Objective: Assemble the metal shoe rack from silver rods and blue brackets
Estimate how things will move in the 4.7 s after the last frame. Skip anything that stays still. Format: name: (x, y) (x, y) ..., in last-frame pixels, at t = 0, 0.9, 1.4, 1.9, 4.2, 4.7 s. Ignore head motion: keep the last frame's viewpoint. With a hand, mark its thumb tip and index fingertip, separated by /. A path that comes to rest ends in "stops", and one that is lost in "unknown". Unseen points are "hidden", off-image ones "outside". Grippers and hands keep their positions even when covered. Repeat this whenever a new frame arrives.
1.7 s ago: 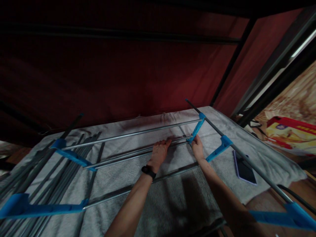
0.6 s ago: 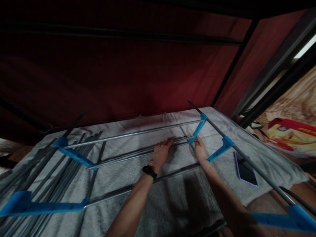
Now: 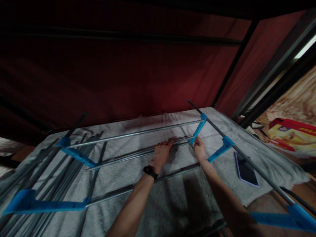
shoe rack frame with blue brackets: (149, 161) (150, 163) (150, 163) (152, 167) stops
silver metal rod: (142, 153) (137, 151) (140, 149) (146, 148) (148, 151) (148, 152)
left hand: (167, 148)/(173, 142) (168, 147)/(173, 141) (169, 147)/(173, 140) (169, 148)/(173, 142) (144, 175)/(146, 164) (94, 170)/(89, 162)

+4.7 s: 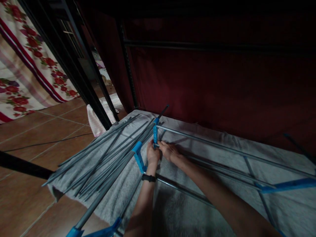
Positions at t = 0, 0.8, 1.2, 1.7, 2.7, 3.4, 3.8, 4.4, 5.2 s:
left hand: (155, 148)/(154, 139) (156, 145)/(157, 140) (156, 145)/(158, 143) (156, 146)/(157, 141) (158, 148)/(155, 139) (162, 184)/(166, 182) (144, 180)/(145, 172) (143, 177)/(145, 174) (145, 176)/(146, 175)
right hand: (160, 148)/(157, 144) (161, 147)/(156, 142) (161, 147)/(157, 145) (161, 147)/(157, 145) (163, 150)/(160, 142) (185, 193)/(180, 188) stops

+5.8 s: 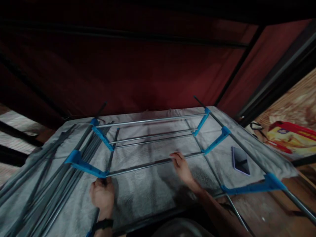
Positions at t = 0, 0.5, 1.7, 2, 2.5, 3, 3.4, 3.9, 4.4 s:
shoe rack frame with blue brackets: (156, 151) (156, 150) (158, 151) (160, 152) (161, 151) (158, 150) (157, 150) (161, 151) (162, 151)
right hand: (174, 160)/(170, 157) (205, 157)/(204, 151) (204, 155)/(203, 153) (204, 157)/(203, 153) (203, 157)/(205, 154) (200, 160)/(199, 153) (180, 149)/(174, 144) (166, 141)/(162, 139) (165, 142)/(163, 142)

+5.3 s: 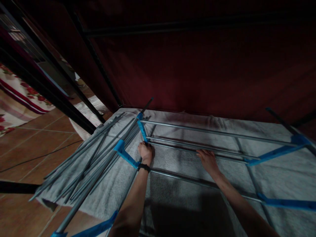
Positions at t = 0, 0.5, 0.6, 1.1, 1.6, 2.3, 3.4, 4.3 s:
shoe rack frame with blue brackets: (193, 163) (193, 163) (193, 163) (192, 163) (191, 164) (188, 162) (189, 158) (187, 158)
left hand: (147, 145)/(147, 144) (147, 145)/(148, 145) (147, 145)/(148, 145) (147, 145)/(148, 145) (148, 144)/(148, 144) (150, 141)/(147, 143) (180, 149)/(183, 148) (178, 148)/(180, 147)

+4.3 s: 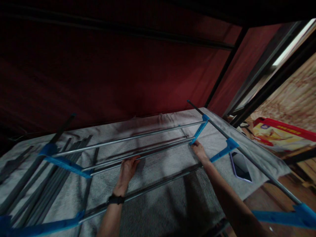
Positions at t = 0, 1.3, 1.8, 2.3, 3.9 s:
left hand: (138, 160)/(141, 158) (137, 162)/(141, 160) (141, 162)/(145, 157) (170, 153)/(173, 150) (169, 151)/(171, 148)

